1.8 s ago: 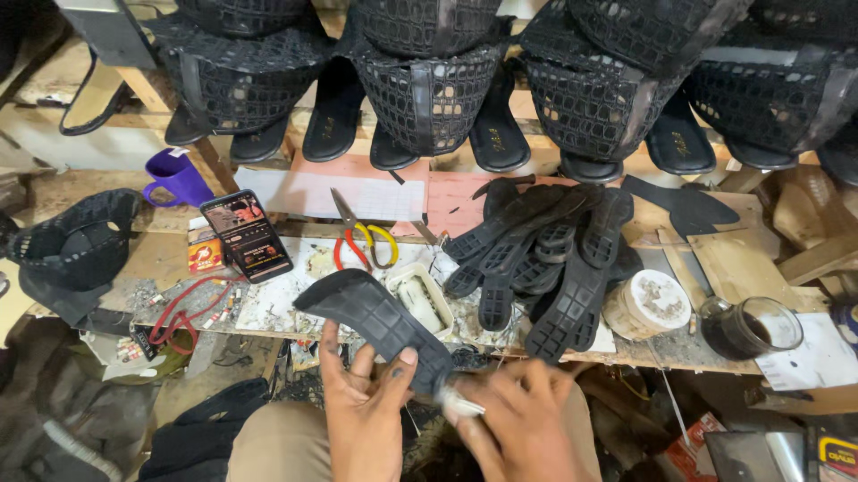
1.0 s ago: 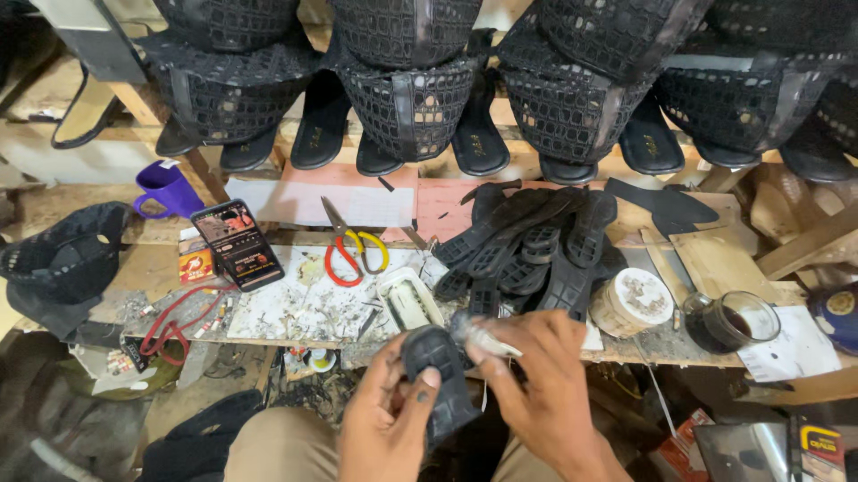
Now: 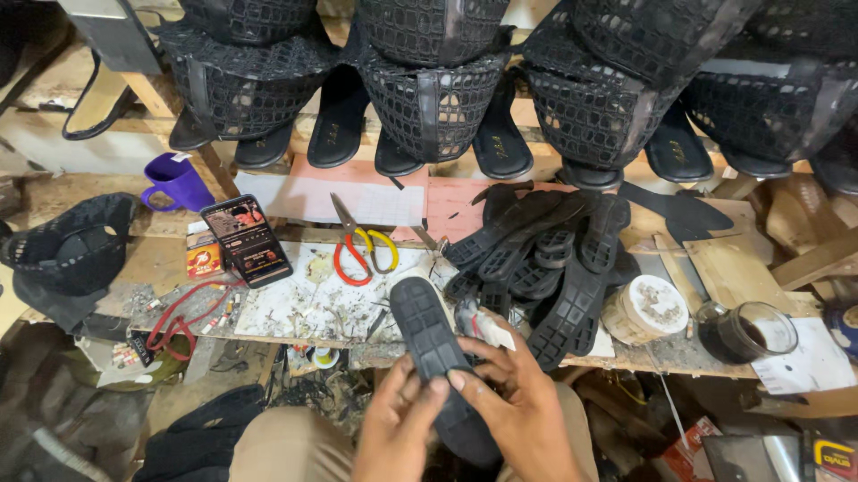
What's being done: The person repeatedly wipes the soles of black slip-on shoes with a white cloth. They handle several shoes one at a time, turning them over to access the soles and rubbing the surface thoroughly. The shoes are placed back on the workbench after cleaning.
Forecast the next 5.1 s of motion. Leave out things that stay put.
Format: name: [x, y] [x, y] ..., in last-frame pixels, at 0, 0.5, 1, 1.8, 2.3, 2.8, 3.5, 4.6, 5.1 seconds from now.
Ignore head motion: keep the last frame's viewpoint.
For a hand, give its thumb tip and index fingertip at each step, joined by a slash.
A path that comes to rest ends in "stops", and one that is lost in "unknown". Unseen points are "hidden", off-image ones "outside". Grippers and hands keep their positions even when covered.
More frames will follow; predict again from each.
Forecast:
black rubber shoe sole: [442, 368] [407, 380] [429, 382] [436, 383] [410, 368] [358, 357] [332, 363] [223, 399] hidden
white cloth wad: [483, 325] [464, 382] [451, 384] [451, 399] [468, 379] [477, 419] [500, 409] [540, 367] [529, 366]
left hand: [438, 378]/[434, 347] [401, 387]/[387, 348] [407, 394]/[408, 352] [385, 391]/[428, 350] [371, 389]/[403, 340] [372, 391]/[341, 330] [356, 392]/[310, 334] [213, 401]/[189, 371] outside
right hand: [460, 382]/[485, 321] [465, 397]/[460, 378] [468, 400]/[456, 367] [478, 412]/[455, 385] [478, 397]/[471, 366] [481, 433]/[469, 403] [496, 427]/[493, 400] [531, 386]/[535, 365] [529, 376]/[529, 355]

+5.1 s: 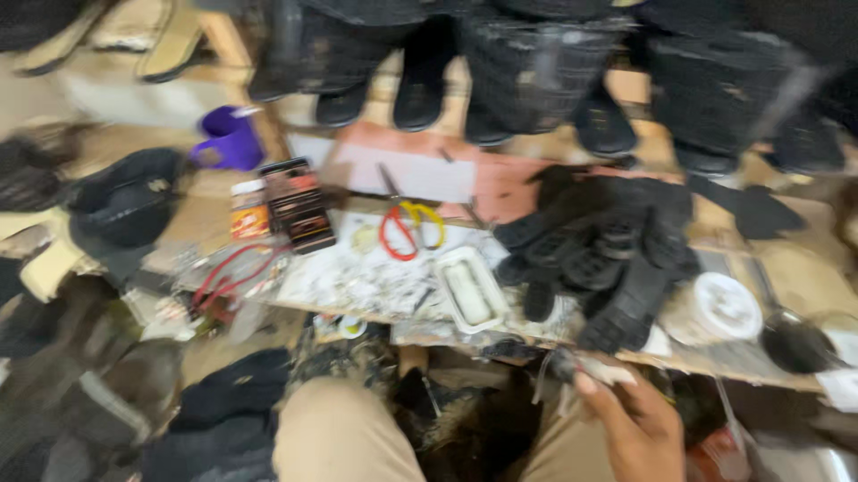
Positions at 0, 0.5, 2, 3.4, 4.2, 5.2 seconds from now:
black rubber shoe sole: hidden [589, 217] [452, 418] [484, 386] [485, 388] [511, 383]
white cloth wad: [585, 368] [615, 200] [498, 310] [511, 319] [522, 361] [528, 378]
right hand: [585, 379]/[585, 356] [595, 234]/[623, 193] [502, 324]/[503, 302] [509, 342]/[512, 311] [524, 380]/[519, 345] [544, 393]/[532, 357]

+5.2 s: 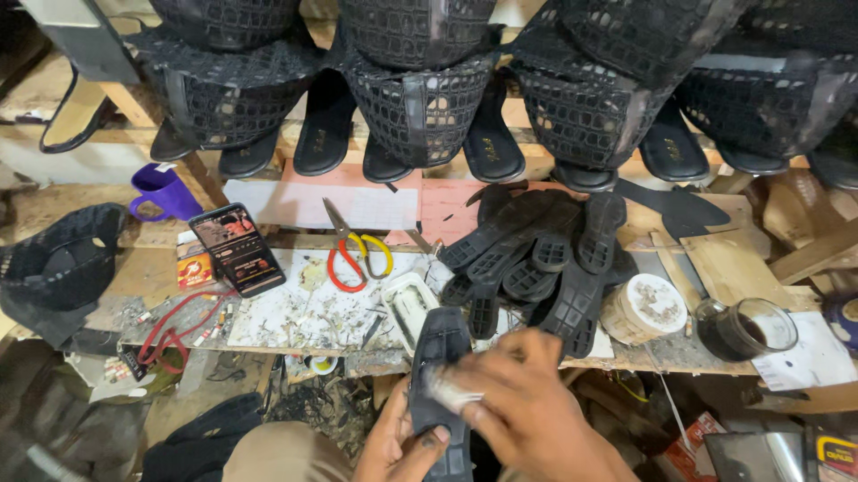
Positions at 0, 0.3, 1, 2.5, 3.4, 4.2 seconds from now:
black rubber shoe sole: [440, 399] [443, 402] [441, 415] [397, 396] [413, 395] [418, 398]
white cloth wad: [450, 392] [445, 399] [447, 379] outside [441, 411] [461, 363]
left hand: [438, 433]/[434, 377] [436, 431]/[437, 375] [358, 403]/[451, 395] [312, 359]/[390, 331] [337, 386]/[420, 354] [381, 411]/[415, 367]
right hand: [468, 405]/[453, 372] [461, 407]/[444, 378] [453, 414]/[435, 391] outside/[420, 478] [446, 443]/[430, 411] [461, 401]/[454, 370]

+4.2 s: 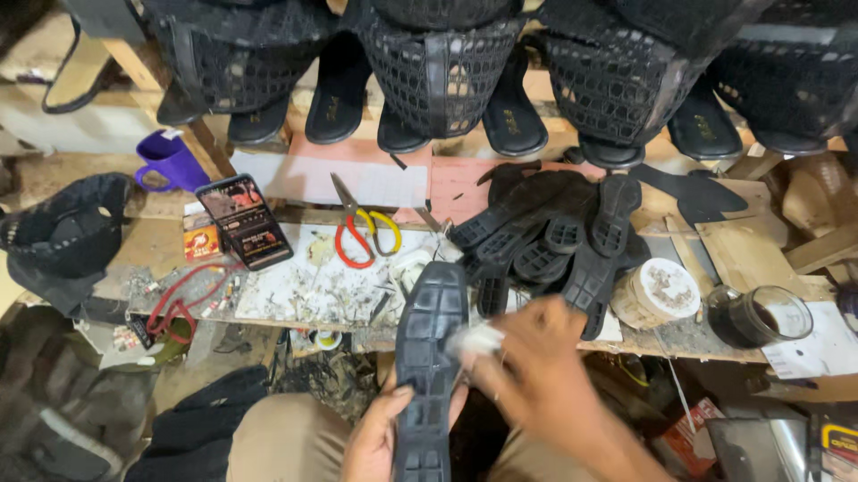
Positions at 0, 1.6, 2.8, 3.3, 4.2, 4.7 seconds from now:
black rubber shoe sole: [428, 375] [370, 367] hidden hidden hidden hidden
black rubber shoe sole: [598, 261] [598, 261] [598, 261] [585, 276] [472, 381] [408, 400]
white cloth wad: [473, 341] [536, 373] [570, 295] [602, 190] [580, 346] [429, 299]
left hand: [391, 386]/[426, 345] [357, 368]/[369, 345] unknown
right hand: [473, 379]/[466, 348] [543, 383]/[541, 360] [555, 317]/[577, 278] [581, 216]/[614, 181] [570, 366]/[570, 339] [429, 311]/[428, 292]

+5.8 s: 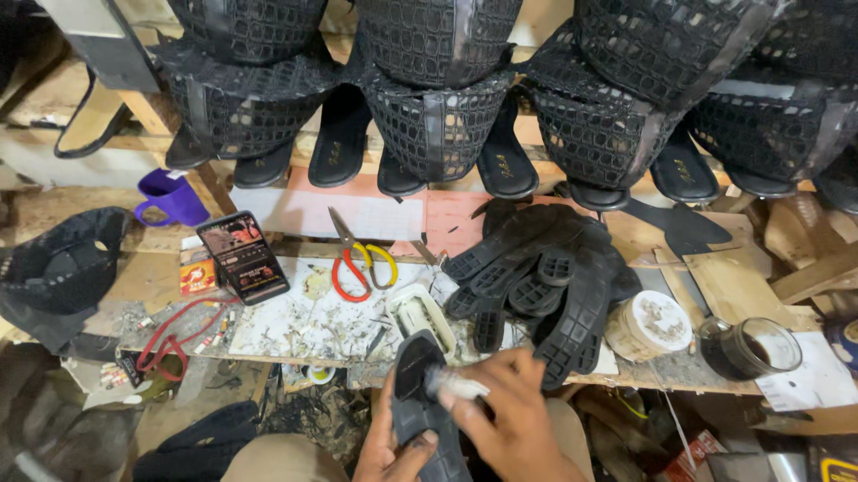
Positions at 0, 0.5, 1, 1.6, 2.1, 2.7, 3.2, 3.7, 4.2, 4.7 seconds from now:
black rubber shoe sole: [428, 415] [436, 430] [444, 429] [457, 422] [445, 418] [427, 403] [419, 384] [406, 385] [440, 399] [436, 403]
white cloth wad: [456, 387] [440, 415] [440, 420] [483, 367] [457, 428] [444, 476] outside outside [485, 386] [481, 387]
left hand: [432, 438]/[406, 367] [439, 455]/[416, 380] [446, 459]/[429, 384] [421, 457]/[444, 385] [370, 408]/[442, 387] [356, 368]/[435, 350] [342, 350]/[422, 328] [325, 353]/[410, 326] [344, 367]/[438, 335] [335, 382]/[437, 347]
right hand: [449, 401]/[448, 375] [450, 416]/[438, 382] [457, 427]/[442, 392] [480, 394]/[474, 368] [461, 456]/[451, 426] outside/[430, 472] outside outside/[452, 477] [474, 440]/[467, 406] [487, 393]/[488, 371]

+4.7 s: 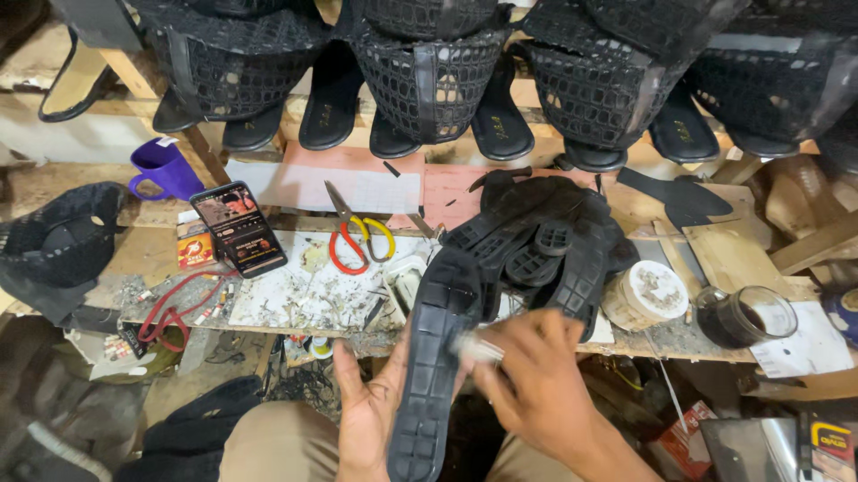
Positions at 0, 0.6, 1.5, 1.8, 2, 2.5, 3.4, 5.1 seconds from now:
black rubber shoe sole: [432, 364] [444, 370] [444, 376] [403, 354] [424, 352] [475, 360] [454, 388] hidden
white cloth wad: [476, 348] [466, 335] [499, 305] [472, 458] [496, 391] [516, 357] [509, 318] [552, 214]
left hand: [333, 345]/[433, 311] [353, 348]/[444, 316] [422, 373]/[437, 338] [389, 354]/[395, 318] [420, 364]/[401, 321] [441, 409]/[455, 369] [440, 397]/[433, 360] [149, 460]/[146, 457]
right hand: [482, 354]/[482, 333] [464, 360]/[452, 340] [496, 341]/[490, 319] [482, 460]/[470, 430] [494, 402]/[494, 381] [511, 377]/[512, 350] [505, 348]/[506, 325] [527, 247]/[554, 204]

